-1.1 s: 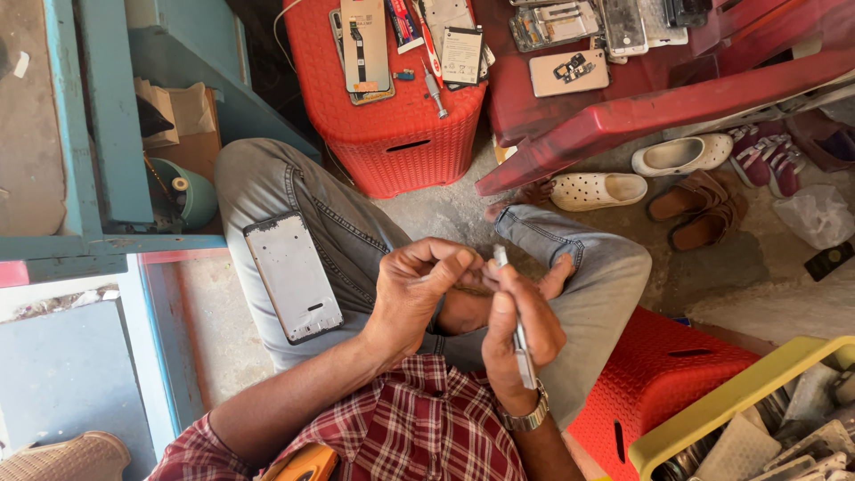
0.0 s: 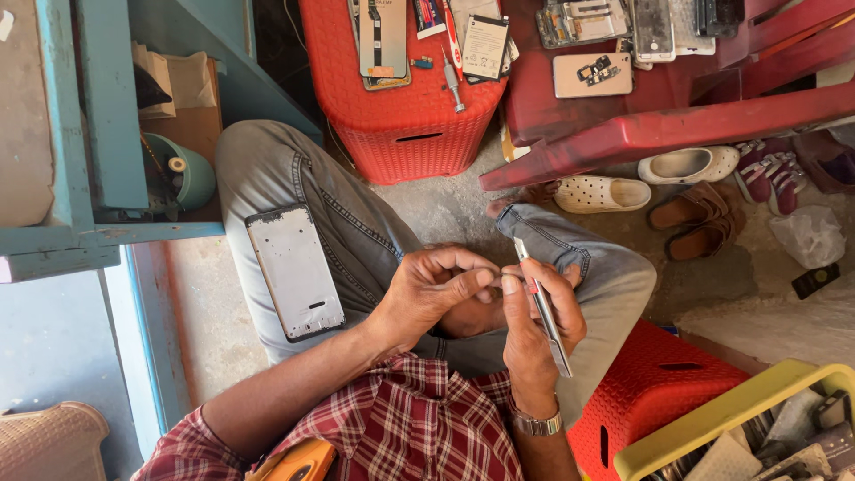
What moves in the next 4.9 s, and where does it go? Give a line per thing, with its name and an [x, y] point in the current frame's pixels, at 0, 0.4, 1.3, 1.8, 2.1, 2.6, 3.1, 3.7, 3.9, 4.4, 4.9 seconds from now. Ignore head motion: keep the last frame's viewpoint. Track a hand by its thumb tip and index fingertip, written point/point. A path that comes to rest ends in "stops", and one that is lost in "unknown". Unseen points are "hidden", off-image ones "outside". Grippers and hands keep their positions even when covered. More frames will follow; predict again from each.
silver utility knife: [544, 310] [544, 313] [548, 314] [543, 315] [541, 316] [539, 318] [541, 321] [542, 320] [543, 320] [540, 322] [547, 338]
tiny thin dark phone part: [496, 275] [496, 278] [498, 277] [498, 279] [496, 278] [496, 278] [496, 280] [495, 283] [495, 282] [495, 283] [512, 287]
right hand: [507, 283]/[527, 263] [506, 287]/[524, 269] [511, 286]/[528, 268] [508, 285]/[528, 265] [507, 285]/[526, 265] [506, 290]/[527, 267] [504, 292]/[530, 271] [505, 290]/[526, 270] [506, 290]/[527, 270] [504, 290]/[525, 270] [515, 296]/[540, 283]

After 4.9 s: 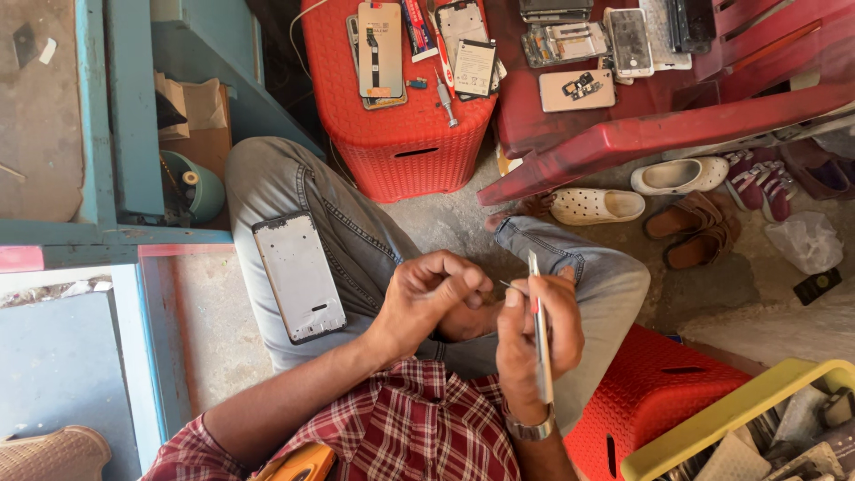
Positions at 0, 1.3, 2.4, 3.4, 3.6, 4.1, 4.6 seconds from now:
tiny thin dark phone part: [506, 283] hidden [481, 299] stops
left hand: [471, 278]/[479, 283] [469, 311]/[477, 326] [467, 305]/[473, 299] [467, 304]/[473, 295] stops
right hand: [510, 292]/[532, 278] [479, 324]/[486, 304] [485, 309]/[511, 292] [484, 306]/[511, 292] [485, 305]/[511, 291] [488, 304]/[514, 292] [481, 302]/[509, 292]

